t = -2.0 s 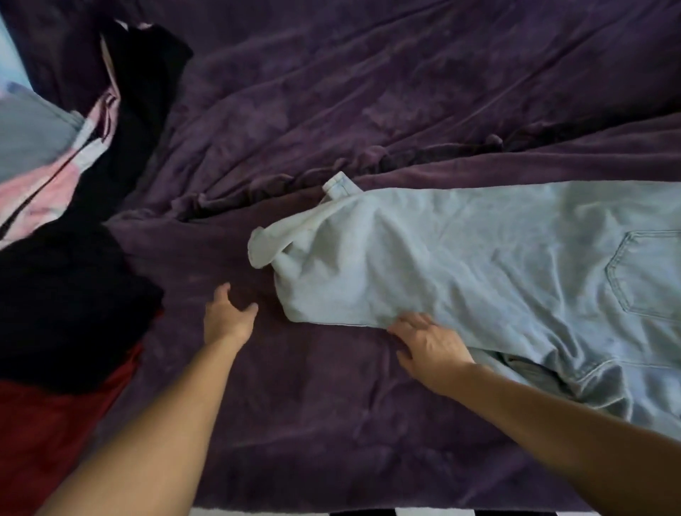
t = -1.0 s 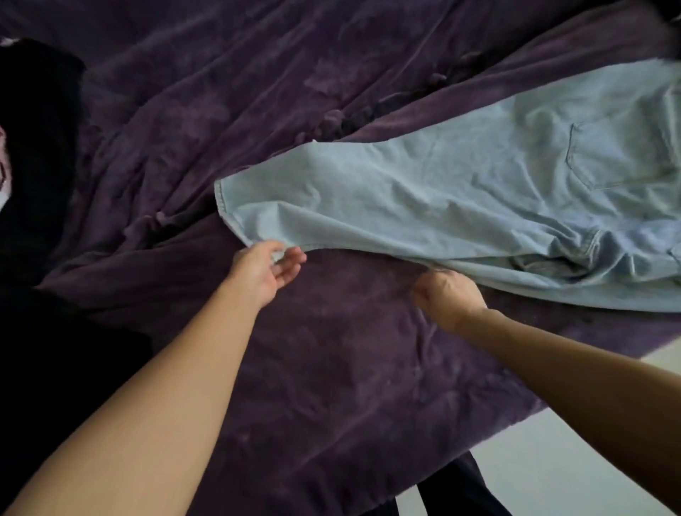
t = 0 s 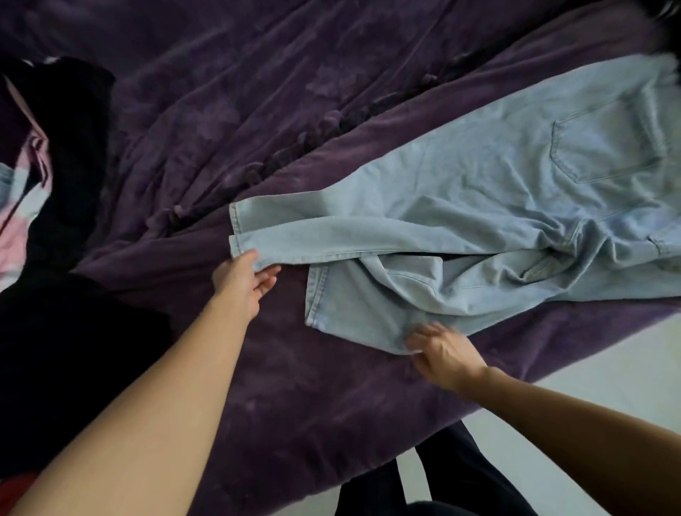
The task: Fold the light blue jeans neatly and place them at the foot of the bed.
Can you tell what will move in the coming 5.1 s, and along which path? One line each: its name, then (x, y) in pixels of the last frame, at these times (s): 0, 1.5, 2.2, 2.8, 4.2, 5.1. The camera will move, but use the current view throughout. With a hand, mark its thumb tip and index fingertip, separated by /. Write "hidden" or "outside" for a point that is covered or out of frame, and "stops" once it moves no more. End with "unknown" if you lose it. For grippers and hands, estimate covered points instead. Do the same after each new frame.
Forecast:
light blue jeans: (490, 218) (493, 249) (403, 263) (448, 252) (513, 203) (476, 193)
left hand: (258, 251)/(258, 251) (279, 302)/(264, 301) (216, 294)/(216, 305) (422, 336)/(424, 326) (481, 188)/(461, 207) (362, 311)/(336, 297)
right hand: (416, 356)/(414, 351) (439, 261)/(431, 246) (276, 189)/(265, 183) (526, 274)/(525, 248) outside (502, 175)/(489, 169)

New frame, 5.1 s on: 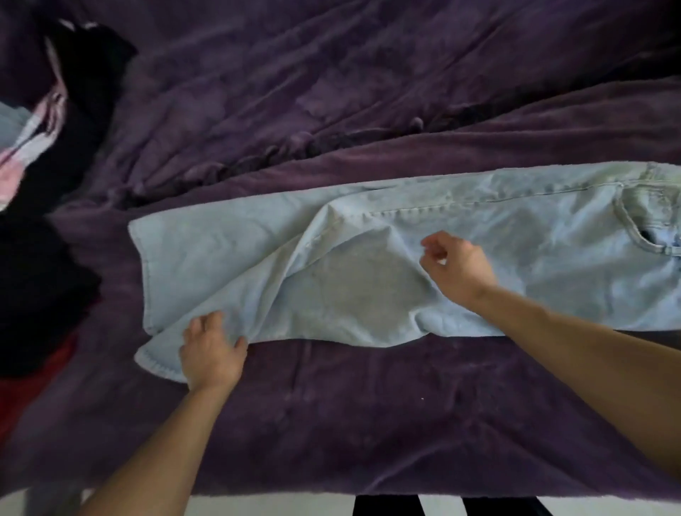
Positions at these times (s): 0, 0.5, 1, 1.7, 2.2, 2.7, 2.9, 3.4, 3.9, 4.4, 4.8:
light blue jeans: (426, 261) (350, 263) (292, 264) (294, 263) (297, 265) (419, 266) (452, 265) (454, 261) (332, 265) (310, 271) (346, 269)
left hand: (240, 344)/(222, 321) (192, 344)/(184, 352) (181, 378)/(192, 322) (156, 267)/(159, 280) (127, 249)/(125, 256) (370, 251)/(359, 255) (424, 264)/(413, 274) (413, 276)/(403, 254) (214, 263)/(216, 255) (242, 243)/(230, 230) (307, 209)/(274, 194)
right hand: (428, 257)/(422, 245) (295, 291)/(299, 290) (253, 269)/(228, 243) (234, 273)/(249, 241) (283, 285)/(299, 254) (481, 253)/(493, 236) (562, 252)/(572, 234) (633, 235)/(649, 244) (308, 233)/(334, 209) (332, 257)/(335, 233) (385, 215)/(430, 199)

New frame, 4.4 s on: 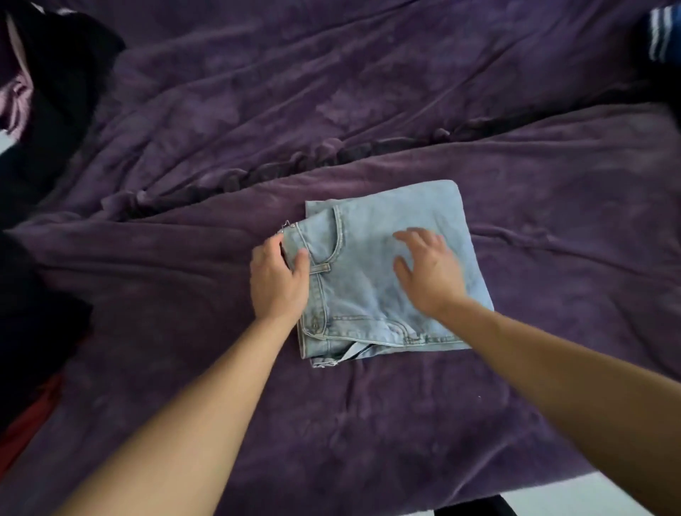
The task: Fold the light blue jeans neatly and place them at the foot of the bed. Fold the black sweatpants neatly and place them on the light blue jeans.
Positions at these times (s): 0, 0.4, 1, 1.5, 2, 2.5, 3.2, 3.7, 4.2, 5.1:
light blue jeans: (383, 275) (400, 271) (530, 330) outside outside outside outside stops
left hand: (301, 250)/(282, 237) (352, 214)/(311, 199) (473, 261)/(442, 255) outside outside outside outside outside outside outside
right hand: (400, 259)/(398, 236) (431, 219)/(465, 203) (551, 282)/(565, 285) outside outside outside outside outside outside outside

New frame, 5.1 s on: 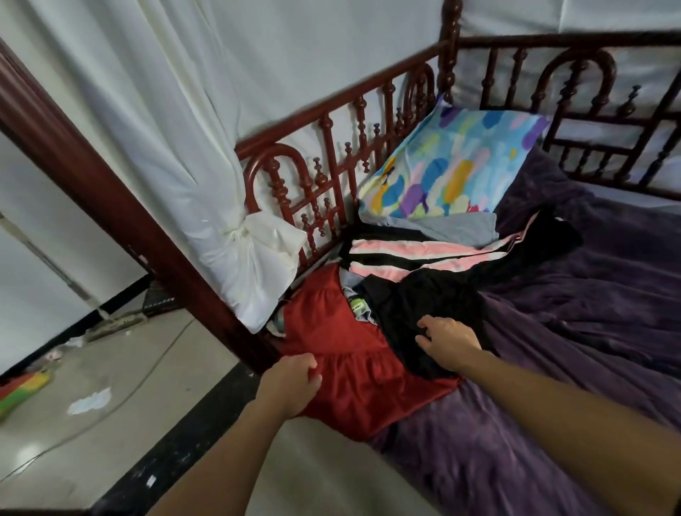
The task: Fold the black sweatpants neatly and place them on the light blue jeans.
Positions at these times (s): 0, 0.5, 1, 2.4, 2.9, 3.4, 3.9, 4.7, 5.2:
black sweatpants with pink side stripes: (452, 255) (452, 255) (434, 264) (546, 309) (613, 421) (646, 406) (566, 209) (559, 246) outside
left hand: (322, 370)/(317, 362) (317, 301)/(317, 297) (320, 283)/(321, 282) (419, 253)/(418, 247) (485, 261)/(478, 265) (539, 355)/(530, 348) outside outside outside
right hand: (416, 334)/(418, 322) (382, 287)/(386, 282) (366, 261)/(367, 254) outside/(676, 310) outside outside outside outside unknown

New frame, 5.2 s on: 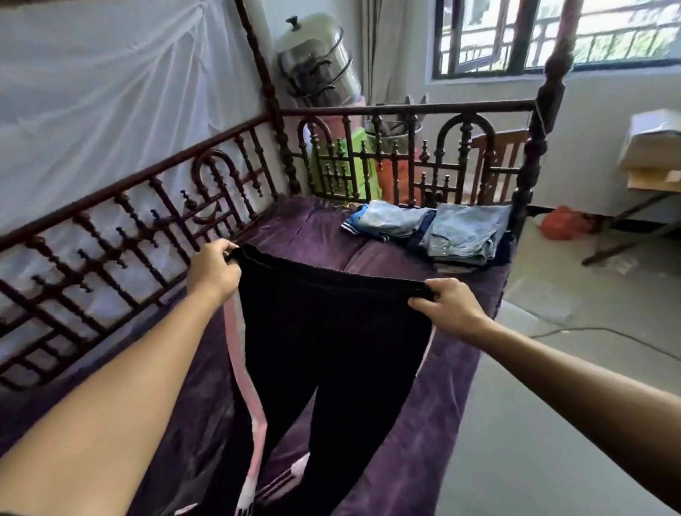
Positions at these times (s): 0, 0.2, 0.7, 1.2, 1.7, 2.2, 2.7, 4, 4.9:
black sweatpants with pink side stripes: (319, 372) (376, 347) (400, 305) (425, 290) (407, 309) (389, 340) (363, 363) (368, 347) (393, 330)
left hand: (231, 259)/(239, 254) (303, 261)/(309, 256) (365, 250)/(367, 248) (404, 244)/(402, 244) (375, 299)/(369, 301) (352, 444)/(334, 439) (271, 473)/(270, 478) (364, 431)/(360, 429) (453, 387)/(428, 386)
right hand: (411, 301)/(419, 308) (450, 296)/(459, 298) (466, 264)/(472, 267) (469, 270)/(476, 271) (432, 280)/(425, 278) (385, 346)/(381, 350) (339, 356)/(339, 356) (428, 358)/(414, 350) (473, 280)/(470, 285)

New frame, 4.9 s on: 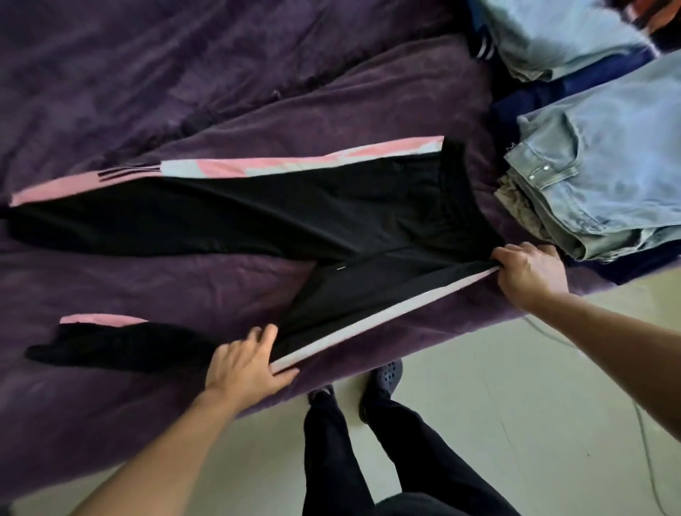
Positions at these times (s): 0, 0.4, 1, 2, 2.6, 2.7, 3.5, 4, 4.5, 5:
black sweatpants with pink side stripes: (298, 239) (299, 249) (275, 233) (291, 211) (155, 221) (137, 215) (162, 207) (306, 205) (322, 213) (192, 184)
left hand: (288, 379)/(266, 347) (176, 369)/(181, 353) (271, 271)/(265, 261) (124, 344)/(119, 328) (16, 278)/(23, 270) outside (15, 187)/(4, 184) (273, 197)/(260, 190) (299, 217)/(293, 201) (128, 222)/(131, 214)
right hand: (506, 271)/(497, 268) (506, 262)/(489, 254) (452, 157)/(450, 157) (264, 220)/(260, 219) (141, 228)/(159, 221) (119, 200)/(129, 188) (160, 215)/(171, 198) (360, 183)/(367, 170) (429, 169)/(447, 177) (175, 143)/(217, 128)

